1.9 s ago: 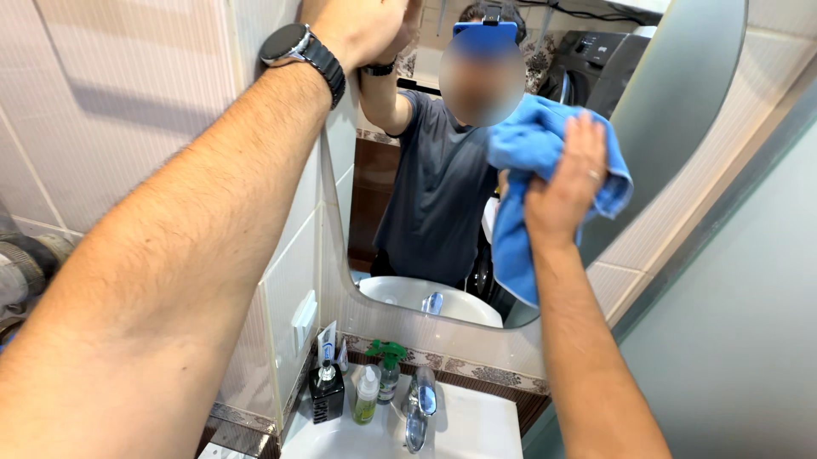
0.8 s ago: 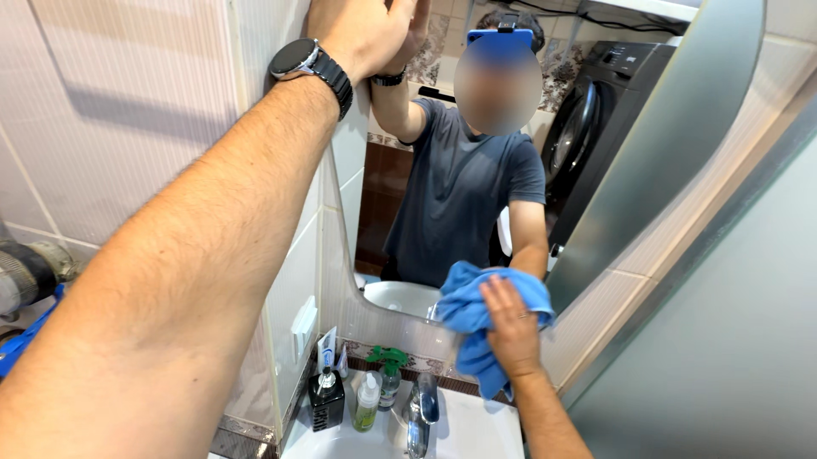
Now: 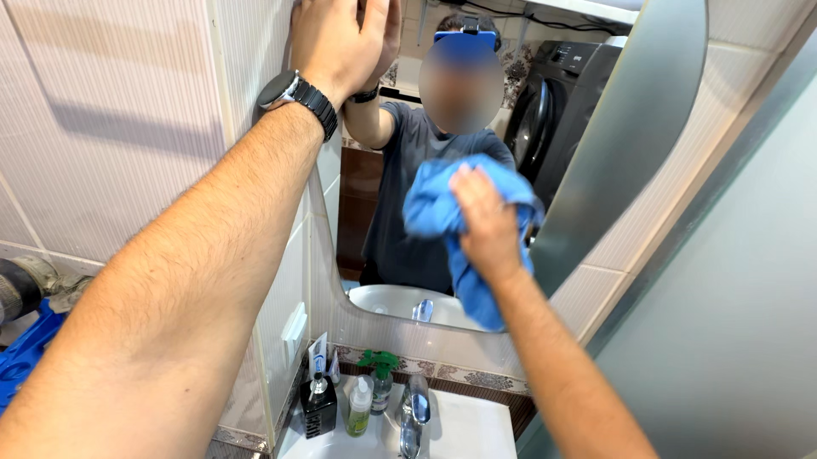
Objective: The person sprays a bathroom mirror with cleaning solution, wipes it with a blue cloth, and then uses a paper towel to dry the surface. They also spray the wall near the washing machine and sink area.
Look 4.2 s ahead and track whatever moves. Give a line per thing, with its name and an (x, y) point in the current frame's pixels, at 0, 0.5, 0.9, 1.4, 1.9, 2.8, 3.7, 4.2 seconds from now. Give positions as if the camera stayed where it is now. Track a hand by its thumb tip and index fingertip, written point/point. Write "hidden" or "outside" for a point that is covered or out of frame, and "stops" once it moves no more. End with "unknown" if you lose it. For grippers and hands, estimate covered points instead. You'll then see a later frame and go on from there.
blue cloth: (472, 223) (497, 330) (509, 350) (467, 429) (525, 418) (528, 278) (504, 315) (383, 252)
left hand: outside (387, 32)/(399, 11) (512, 371)/(500, 332) (517, 397)/(523, 392) (460, 326)/(462, 319) (426, 329)/(428, 321) (430, 338)/(433, 326) (435, 310)/(443, 316)
right hand: (473, 222)/(455, 183) (518, 295)/(525, 272) (554, 285)/(562, 274) (551, 415)/(498, 403) (548, 397)/(525, 377) (505, 283)/(532, 265) (492, 317)/(506, 298) (356, 264)/(348, 250)

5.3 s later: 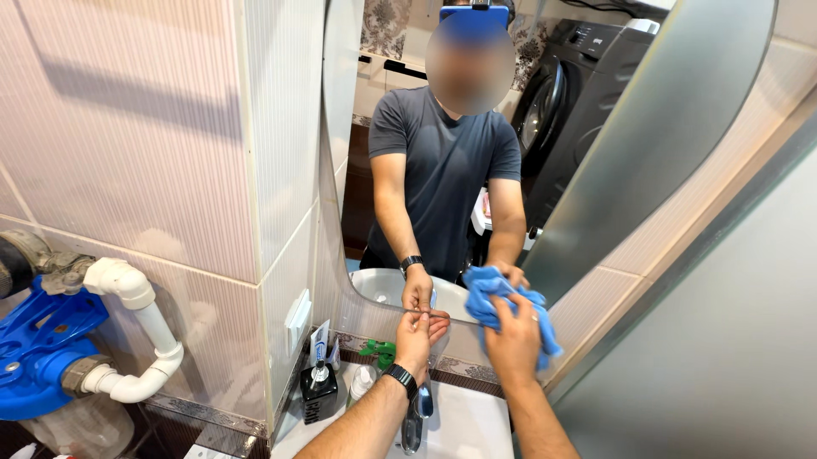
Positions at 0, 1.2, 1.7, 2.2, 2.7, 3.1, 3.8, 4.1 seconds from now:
blue cloth: (511, 312) (559, 268) (502, 311) (613, 150) (581, 235) (672, 60) (550, 224) (657, 98)
left hand: (424, 315)/(430, 314) (422, 307)/(422, 307) (421, 306)/(422, 306) (420, 304)/(420, 304) (418, 303)/(419, 303) (419, 301)/(421, 300) (416, 305)/(418, 305) (415, 310)/(418, 311)
right hand: (488, 318)/(492, 295) (550, 265)/(565, 252) (485, 325)/(487, 300) (600, 148)/(629, 120) (596, 225)/(631, 222) (684, 23)/(726, 19) (537, 220)/(558, 198) (671, 68)/(703, 59)

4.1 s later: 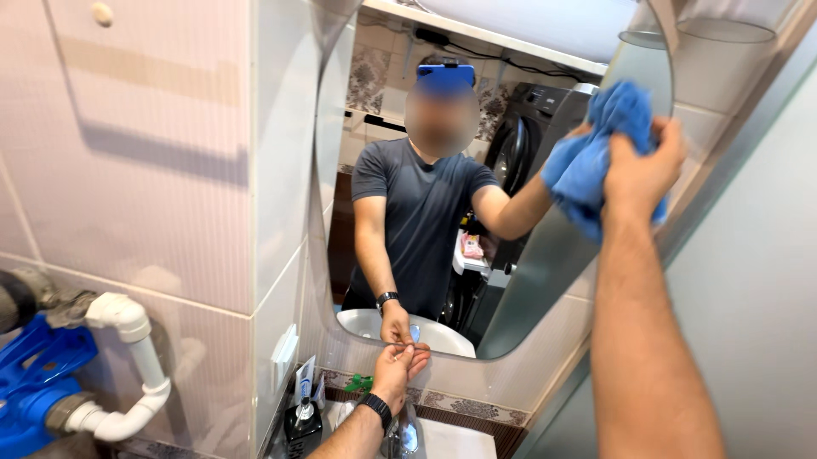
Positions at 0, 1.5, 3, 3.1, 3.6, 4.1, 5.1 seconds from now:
blue cloth: (610, 156) (470, 272) (391, 310) (393, 317) (431, 360) (508, 427) (477, 316)
left hand: (410, 346)/(413, 347) (342, 293)/(345, 296) (336, 298)/(341, 293) (338, 298)/(343, 295) stops
right hand: (619, 133)/(642, 127) (447, 281)/(445, 259) (366, 331)/(355, 317) (364, 340)/(355, 328) (410, 389)/(398, 365) (503, 413)/(499, 391) (445, 335)/(436, 316)

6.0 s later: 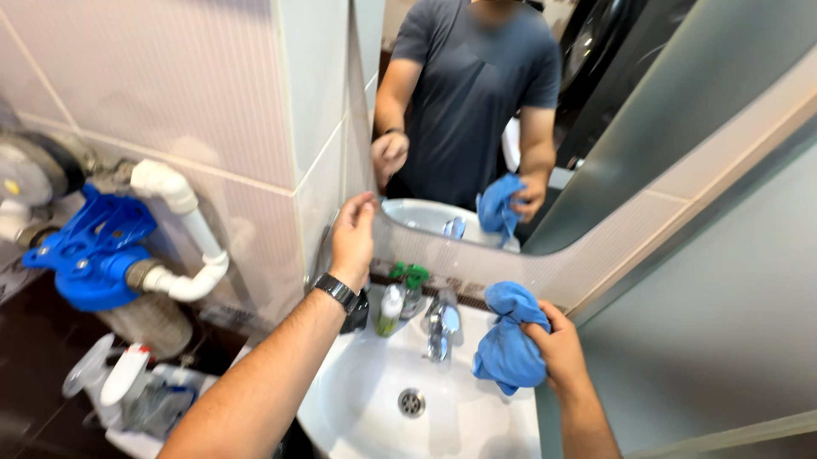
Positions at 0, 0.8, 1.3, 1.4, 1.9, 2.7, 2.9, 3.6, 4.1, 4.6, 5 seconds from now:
blue cloth: (513, 339) (435, 414) stops
white paper towel: hidden hidden (253, 424) (256, 418) (216, 413) (360, 349) (427, 329) (604, 237) (563, 225) (413, 136) (452, 219)
left hand: (368, 206)/(373, 197) (296, 384)/(303, 376) outside/(231, 414) outside/(232, 415) outside/(242, 427) (378, 365)/(380, 342) (423, 363)/(429, 329) (401, 227)/(395, 219) (400, 215)/(399, 211) (394, 215)/(393, 211) (394, 217)/(392, 214)
right hand: (521, 325)/(519, 307) (389, 422)/(377, 400) (272, 423)/(254, 405) (267, 416)/(257, 407) (242, 366)/(234, 360) (382, 356)/(380, 324) (437, 330)/(438, 307) (616, 252)/(623, 251) (568, 227)/(576, 224) (409, 151)/(413, 137) (455, 233)/(454, 221)

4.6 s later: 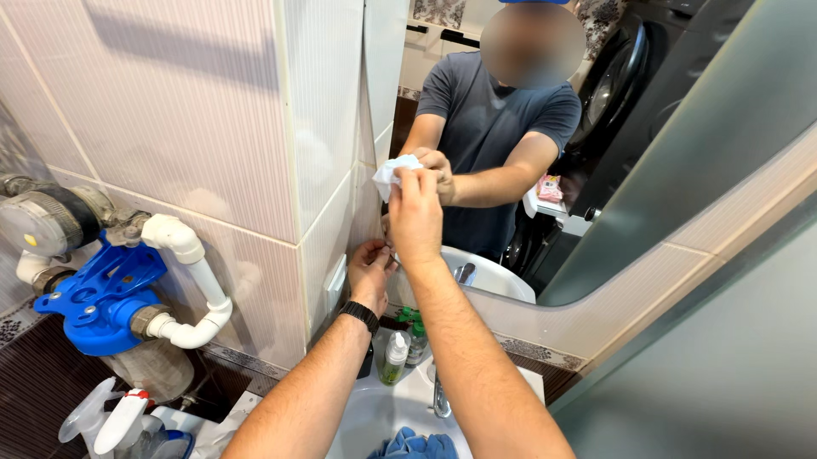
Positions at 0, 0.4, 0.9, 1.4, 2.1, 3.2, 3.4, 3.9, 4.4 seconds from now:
white paper towel: (397, 175) (442, 258) (513, 272) (389, 122) (550, 264) (401, 222) (387, 104) (450, 99) (474, 225)
left hand: (386, 249)/(385, 244) (386, 251)/(384, 247) (388, 250)/(387, 246) (383, 247)/(383, 243) (382, 248)/(381, 244) (388, 249)/(389, 243) (388, 246)/(387, 242) (389, 244)/(388, 239) (387, 211)/(379, 203)
right hand: (394, 189)/(398, 175) (445, 272)/(445, 259) (507, 283)/(510, 273) (390, 141)/(390, 129) (559, 272)/(565, 267) (408, 236)/(405, 223) (391, 134)/(385, 114) (461, 109)/(463, 97) (473, 240)/(478, 225)

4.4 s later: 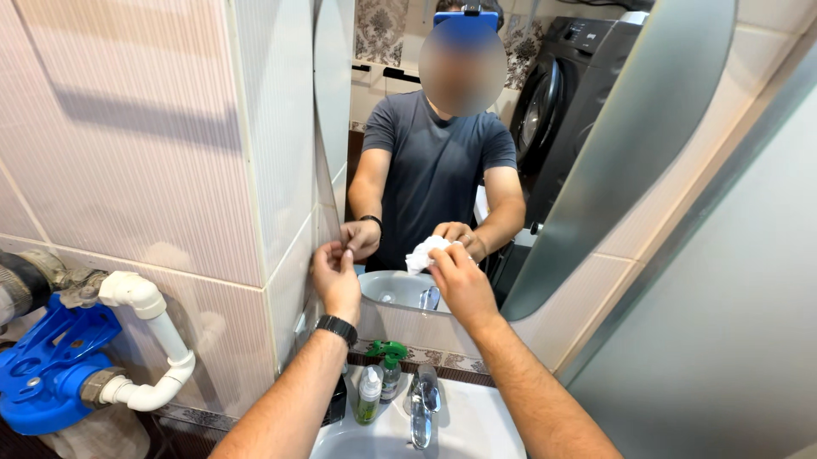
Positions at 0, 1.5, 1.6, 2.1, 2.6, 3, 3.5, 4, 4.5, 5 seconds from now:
white paper towel: (428, 254) (592, 147) (529, 182) (606, 146) (522, 237) (601, 158) (455, 277) (420, 296) (497, 313) (361, 277)
left hand: (346, 252)/(339, 245) (329, 226)/(330, 222) (329, 226)/(331, 220) (330, 226)/(329, 221) (327, 226)/(328, 220) (328, 227)/(329, 222) (331, 229)/(331, 224) (328, 233)/(328, 227) stops
right hand: (429, 268)/(432, 254) (602, 155)/(608, 151) (540, 191)/(544, 188) (615, 156)/(623, 149) (531, 242)/(533, 235) (616, 164)/(620, 157) (458, 288)/(461, 284) (426, 306)/(424, 297) (502, 320)/(504, 313) (364, 291)/(360, 280)

